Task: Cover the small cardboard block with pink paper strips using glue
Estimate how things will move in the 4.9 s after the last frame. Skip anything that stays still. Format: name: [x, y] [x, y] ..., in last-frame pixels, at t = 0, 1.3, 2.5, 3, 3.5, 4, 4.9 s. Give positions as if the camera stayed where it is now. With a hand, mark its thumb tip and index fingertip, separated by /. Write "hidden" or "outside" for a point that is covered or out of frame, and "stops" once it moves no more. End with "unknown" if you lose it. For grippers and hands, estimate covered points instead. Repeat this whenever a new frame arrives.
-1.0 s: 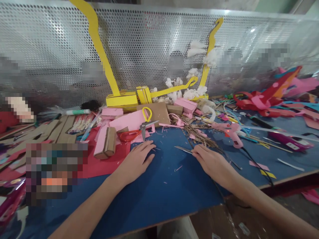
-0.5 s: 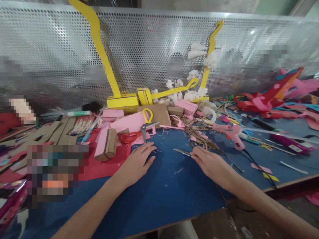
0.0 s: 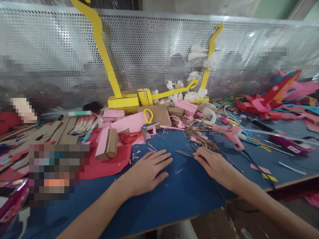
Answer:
craft knife: [191, 155] [236, 157] [193, 164] [178, 160] stops
left hand: [166, 172]/[173, 159] outside/[235, 195] unknown
right hand: [197, 156]/[196, 161] [241, 162]/[237, 160] [199, 166]/[194, 166] [184, 161]/[182, 164] stops

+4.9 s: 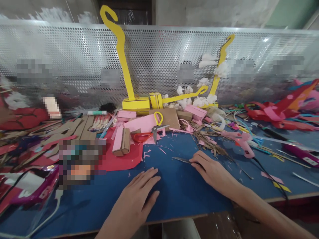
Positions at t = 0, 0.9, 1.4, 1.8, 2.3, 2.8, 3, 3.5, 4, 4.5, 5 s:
craft knife: [187, 161] [194, 173] [196, 175] [196, 180] [196, 177] [207, 177] [210, 179] [212, 176] [214, 170] [218, 178] [252, 158]
left hand: [155, 192]/[162, 178] [155, 192]/[162, 179] [155, 191]/[161, 178] [156, 192]/[162, 178] [156, 192]/[162, 178] [156, 192]/[162, 178] [156, 192]/[161, 178] [155, 192]/[161, 178] [155, 191]/[161, 178] [164, 188]/[164, 169] [197, 171]/[182, 155]
right hand: [195, 163]/[191, 165] [201, 171]/[199, 175] [206, 179]/[202, 185] [205, 181]/[203, 187] [209, 182]/[203, 183] [221, 183]/[213, 183] [225, 183]/[216, 182] [225, 183]/[219, 185] [232, 181]/[221, 182] [237, 184]/[226, 184] [255, 162]/[250, 158]

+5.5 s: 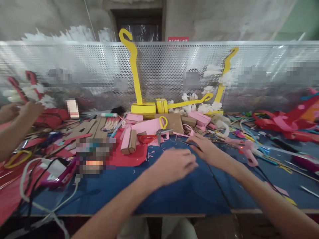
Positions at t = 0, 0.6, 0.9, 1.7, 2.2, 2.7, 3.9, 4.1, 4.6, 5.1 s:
craft knife: [192, 145] hidden hidden [177, 143] stops
pink paper sheet: [148, 127] [148, 127] [148, 127] [145, 128] [147, 122] [158, 146] [162, 146] [160, 145] [156, 171] [154, 173]
small cardboard block partly covered in pink: [129, 141] [132, 139] [132, 138] [133, 137] [134, 135] [132, 135] [129, 140] stops
left hand: [197, 165]/[192, 167] [135, 137]/[131, 130] [135, 139]/[131, 131] [136, 141]/[130, 129] [136, 141]/[132, 132] [133, 131]/[138, 128] [151, 146]/[146, 152] [148, 143]/[146, 149] [152, 154]/[151, 159] [154, 155]/[154, 156]
right hand: [194, 145]/[189, 143] [167, 140]/[163, 140] [156, 132]/[154, 130] [149, 124]/[148, 121] [148, 113]/[148, 109] [163, 133]/[163, 134] [170, 138]/[169, 141] [172, 136]/[172, 143] [181, 130]/[179, 130] [152, 119]/[154, 115]

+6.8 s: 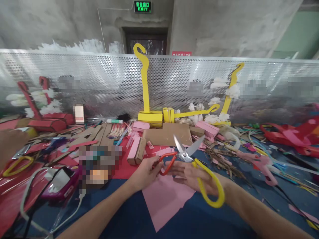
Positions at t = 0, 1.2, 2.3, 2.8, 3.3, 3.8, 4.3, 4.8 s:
pink paper sheet: [165, 198] [171, 193] [169, 162] [163, 163] [166, 147] [154, 124] [153, 125] [159, 128]
scissors with red and yellow handles: [185, 157] [207, 142] [209, 144] [204, 147] [203, 148] [187, 151] [187, 153] [184, 158]
left hand: [165, 161]/[161, 169] [164, 179]/[155, 173] [159, 171]/[158, 150] [152, 170]/[140, 166] [158, 149]/[152, 144] [155, 136]/[153, 138] [155, 136]/[154, 137] [160, 140]/[160, 140]
right hand: [184, 171]/[174, 165] [198, 156]/[193, 145] [196, 148]/[193, 145] [192, 153]/[189, 148] [192, 150]/[189, 148] [183, 162]/[174, 157] [184, 165]/[176, 157] [180, 169]/[175, 161]

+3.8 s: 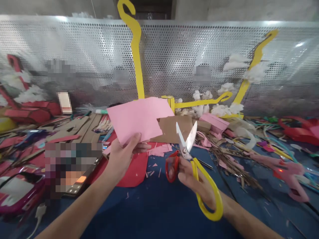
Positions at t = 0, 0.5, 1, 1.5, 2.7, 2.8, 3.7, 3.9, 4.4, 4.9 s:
pink paper sheet: [139, 119] [136, 121] [144, 126] [147, 129] [145, 130] [145, 130] [146, 129] [143, 129] [132, 124] [165, 145]
scissors with red and yellow handles: [187, 156] [186, 159] [181, 166] [180, 165] [178, 164] [178, 164] [179, 166] [180, 166] [176, 166] [206, 153]
left hand: [142, 135]/[142, 136] [142, 136]/[143, 135] [148, 142]/[150, 140] [152, 145]/[155, 144] [152, 144]/[152, 143] [153, 145]/[152, 143] [152, 145]/[153, 144] [150, 144]/[151, 143] [143, 140]/[143, 148] [159, 155]/[166, 167]
right hand: [179, 175]/[168, 163] [181, 177]/[171, 162] [175, 184]/[169, 168] [174, 181]/[170, 169] [165, 181]/[176, 175] [165, 181]/[176, 176] [172, 183]/[172, 173] [176, 186]/[172, 171] [178, 186]/[172, 177] [183, 159]/[186, 156]

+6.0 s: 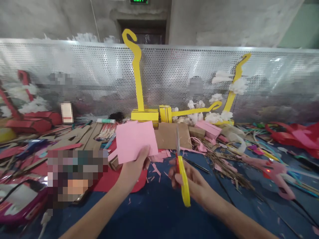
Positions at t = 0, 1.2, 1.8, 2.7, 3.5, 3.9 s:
pink paper sheet: [136, 141] [128, 137] [129, 136] [130, 139] [133, 140] [139, 144]
scissors with red and yellow handles: [179, 159] [164, 178] [164, 178] [164, 177] [167, 177] [170, 175]
left hand: [149, 146]/[150, 162] [148, 146]/[146, 165] [148, 147]/[146, 164] [148, 146]/[148, 166] [151, 148]/[152, 168] [156, 156]/[158, 175]
right hand: [176, 174]/[171, 165] [164, 212]/[158, 189] [164, 210]/[158, 188] [162, 203]/[159, 191] [159, 221]/[161, 186] [161, 212]/[162, 185]

